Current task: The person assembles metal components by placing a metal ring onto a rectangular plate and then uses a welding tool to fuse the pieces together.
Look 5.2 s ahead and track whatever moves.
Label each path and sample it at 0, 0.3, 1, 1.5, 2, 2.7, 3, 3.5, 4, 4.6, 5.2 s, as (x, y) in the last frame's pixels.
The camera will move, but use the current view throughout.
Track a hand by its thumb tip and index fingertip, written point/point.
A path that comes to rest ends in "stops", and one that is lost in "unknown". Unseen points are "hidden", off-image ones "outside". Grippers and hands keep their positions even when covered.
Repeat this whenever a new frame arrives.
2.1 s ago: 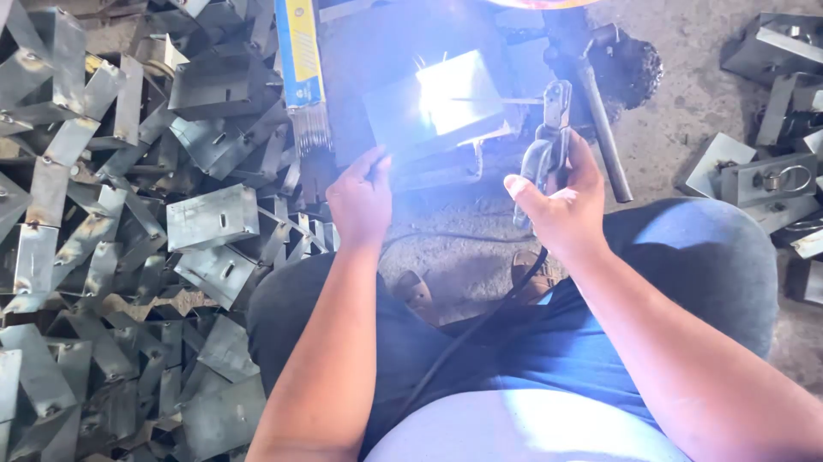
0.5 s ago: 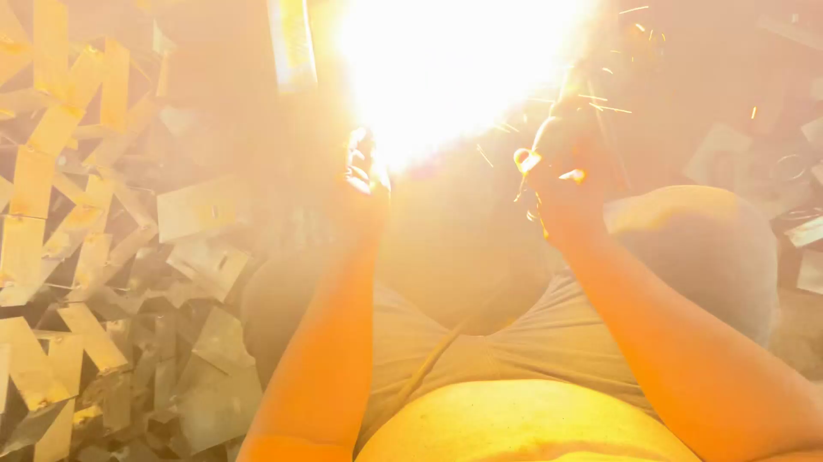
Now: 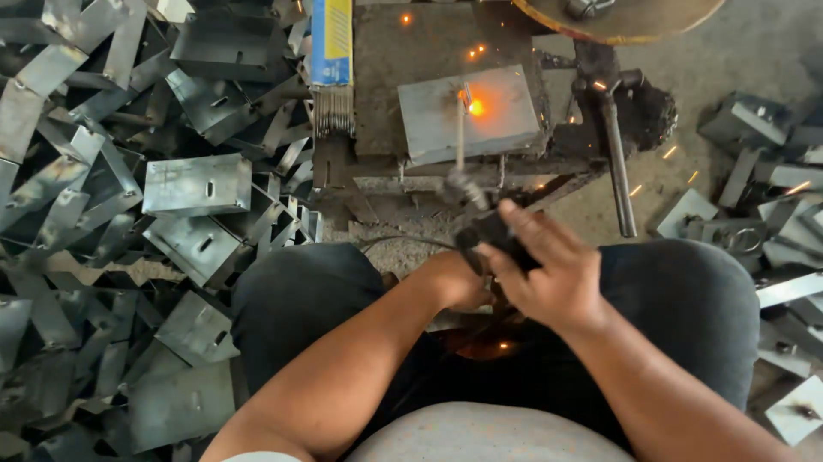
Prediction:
welding electrode holder: (486, 228) (475, 218) (482, 205) (478, 200) (480, 209) (479, 209) (483, 206) (485, 205) (486, 203) (656, 173) (743, 347)
left hand: (493, 300)/(493, 279) (486, 288)/(496, 261) (487, 289)/(496, 254) (485, 287)/(490, 255) (480, 285)/(495, 258) (483, 287)/(495, 257) (484, 287)/(488, 259) (482, 284)/(486, 262) (483, 286)/(489, 261) (491, 266)/(493, 234) (415, 165)/(392, 63)
right hand: (492, 242)/(514, 194) (470, 234)/(479, 190) (468, 222)/(476, 181) (468, 219)/(478, 176) (468, 223)/(479, 178) (471, 224)/(484, 178) (474, 222)/(488, 177) (473, 220)/(487, 175) (476, 219)/(488, 175) (653, 188)/(662, 181) (760, 343)/(728, 331)

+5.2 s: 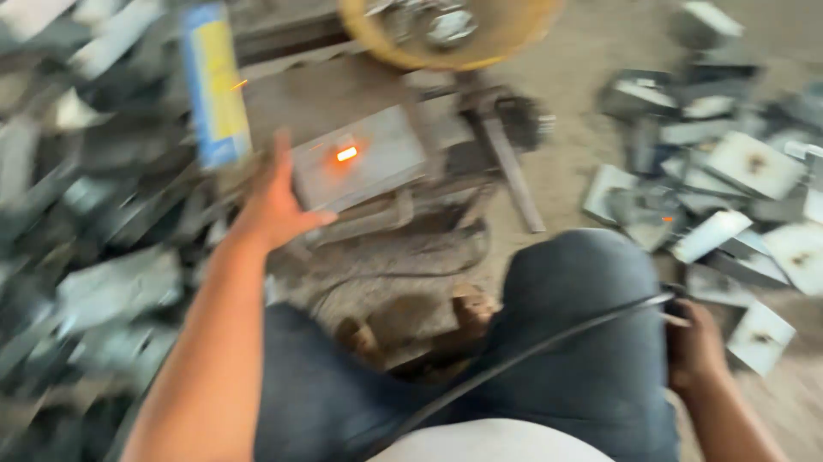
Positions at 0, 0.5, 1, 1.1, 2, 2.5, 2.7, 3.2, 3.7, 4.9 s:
rectangular sheet-metal box: (359, 159) (465, 190) outside outside hidden hidden hidden hidden hidden hidden
welding electrode holder: (674, 308) (684, 326) stops
rectangular sheet-metal box: (68, 178) (68, 178) (68, 178) (68, 178) (68, 178) (111, 134) (100, 138) (250, 152) (385, 190) (418, 204)
left hand: (327, 219)/(277, 134) (405, 213)/(454, 141) outside (675, 249)/(689, 184) (180, 240)/(180, 235) (178, 156)/(163, 151) (150, 150)/(149, 150) (211, 204)/(208, 197) (387, 241)/(380, 224) (470, 24)/(452, 9)
right hand: (680, 302)/(651, 299) (725, 368)/(710, 369) (783, 414)/(768, 409) outside/(808, 401) (476, 200)/(486, 191) (457, 198)/(466, 188) (454, 199)/(462, 185) (443, 185)/(446, 177) (435, 195)/(438, 181) (442, 187)/(433, 188)

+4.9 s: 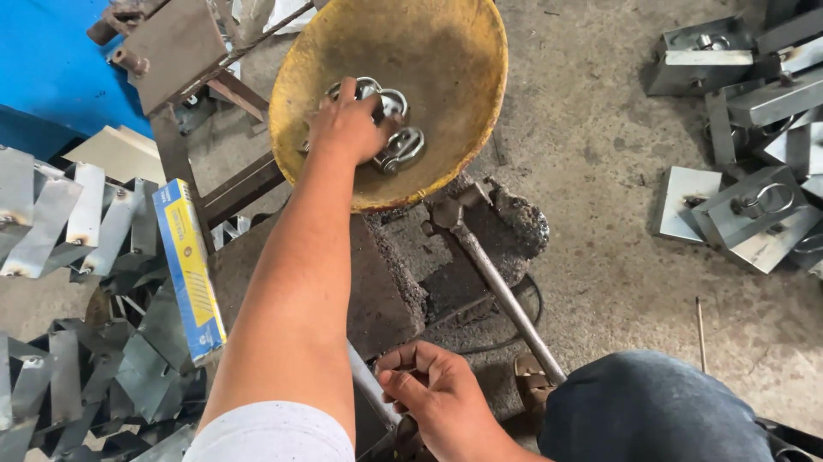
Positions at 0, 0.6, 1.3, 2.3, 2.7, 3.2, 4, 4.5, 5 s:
rectangular sheet-metal box: (366, 398) (333, 389) (335, 396) (335, 396) (335, 396) (335, 396) (335, 396) (335, 396) (233, 397)
metal ring with bracket: (364, 100) (381, 159) (344, 155) (291, 383) (293, 380) (306, 370) (325, 369) (325, 364) (177, 400)
metal-handled hammer: (489, 276) (489, 276) (489, 276) (489, 276) (470, 263) outside hidden outside (385, 439)
left hand: (401, 123)/(380, 107) (379, 169)/(376, 156) (335, 132)/(331, 143) (232, 365)/(258, 349) (273, 357)/(271, 347) (283, 347)/(283, 332) (304, 352)/(304, 331) (300, 346)/(291, 333) (229, 442)/(219, 455)
right hand: (387, 374)/(380, 373) (384, 376)/(378, 375) (403, 329)/(404, 311) (393, 408)/(347, 388) (496, 293)/(507, 260) outside/(441, 414) outside outside/(406, 417) (514, 327)/(501, 286)

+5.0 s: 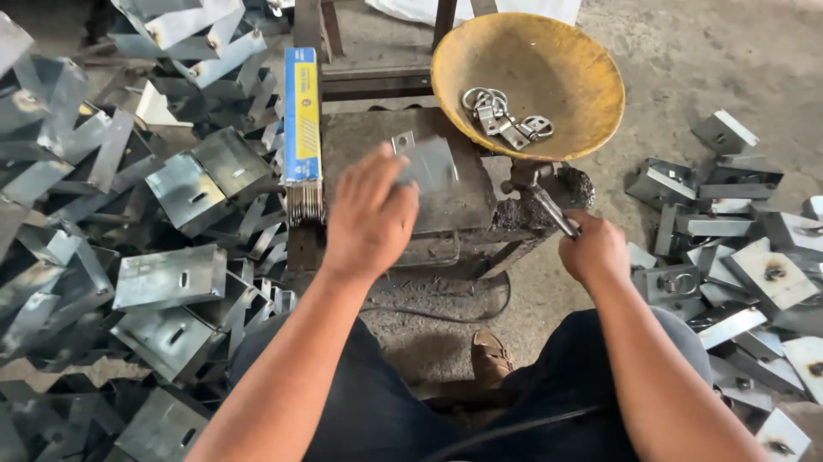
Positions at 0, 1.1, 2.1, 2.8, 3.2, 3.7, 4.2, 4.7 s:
welding electrode holder: hidden (707, 375) (597, 212) (506, 215) (500, 213) (499, 212) (496, 214) (505, 209)
metal ring with bracket: (404, 142) (404, 166) (404, 169) (406, 170) (407, 170) (406, 170) hidden hidden
metal-handled hammer: (550, 208) (574, 206) stops
left hand: (410, 193)/(403, 197) (405, 169)/(400, 162) (398, 169)/(397, 166) stops
right hand: (569, 237)/(567, 211) (707, 385)/(671, 388) (595, 197)/(616, 190) (472, 231)/(499, 206) (467, 233)/(492, 203) (466, 232)/(489, 205) (466, 232)/(488, 211) (474, 223)/(497, 200)

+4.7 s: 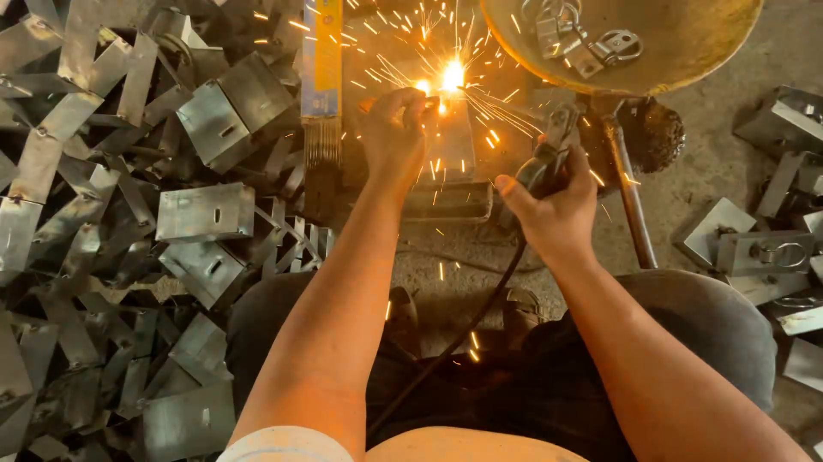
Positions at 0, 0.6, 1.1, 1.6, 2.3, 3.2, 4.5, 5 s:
welding electrode holder: (543, 164) (534, 168) (539, 158) (559, 156) (587, 157) (621, 158) (552, 166) (562, 161)
rectangular sheet-metal box: (433, 118) (433, 118) (433, 118) (433, 118) (435, 122) (433, 111) (441, 137) (441, 137)
metal ring with bracket: hidden (431, 106) (431, 106) (431, 105) (436, 110) (437, 86) hidden hidden
left hand: (419, 103)/(422, 98) (406, 113)/(413, 103) (406, 111)/(410, 108) (400, 109)/(409, 105) (492, 175)/(402, 145) (373, 175)/(451, 164) (443, 275)/(436, 231) (459, 286)/(456, 243)
right hand: (503, 180)/(537, 151) (495, 184)/(529, 150) (497, 185)/(524, 163) (519, 165)/(553, 134) (556, 151)/(587, 127) (601, 139)/(626, 127) (514, 192)/(548, 154) (525, 184)/(559, 146)

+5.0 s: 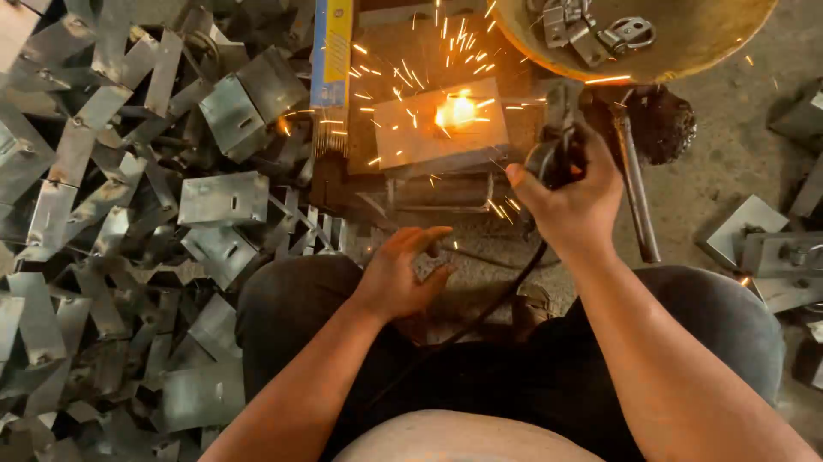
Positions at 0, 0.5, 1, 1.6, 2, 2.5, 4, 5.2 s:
welding electrode holder: (552, 148) (540, 161) (561, 144) (421, 215) (423, 206) (419, 205) (418, 208) (822, 394)
left hand: (450, 271)/(448, 228) (451, 266)/(451, 230) (460, 272)/(460, 236) (454, 307)/(459, 270) (453, 308)/(461, 269) (455, 312)/(471, 275) (449, 312)/(457, 271) (400, 181)/(359, 77)
right hand: (514, 170)/(549, 133) (509, 178)/(536, 146) (536, 150)/(561, 120) (421, 231)/(425, 192) (422, 222)/(426, 181) (419, 219)/(423, 179) (419, 222)/(424, 184) outside/(822, 368)

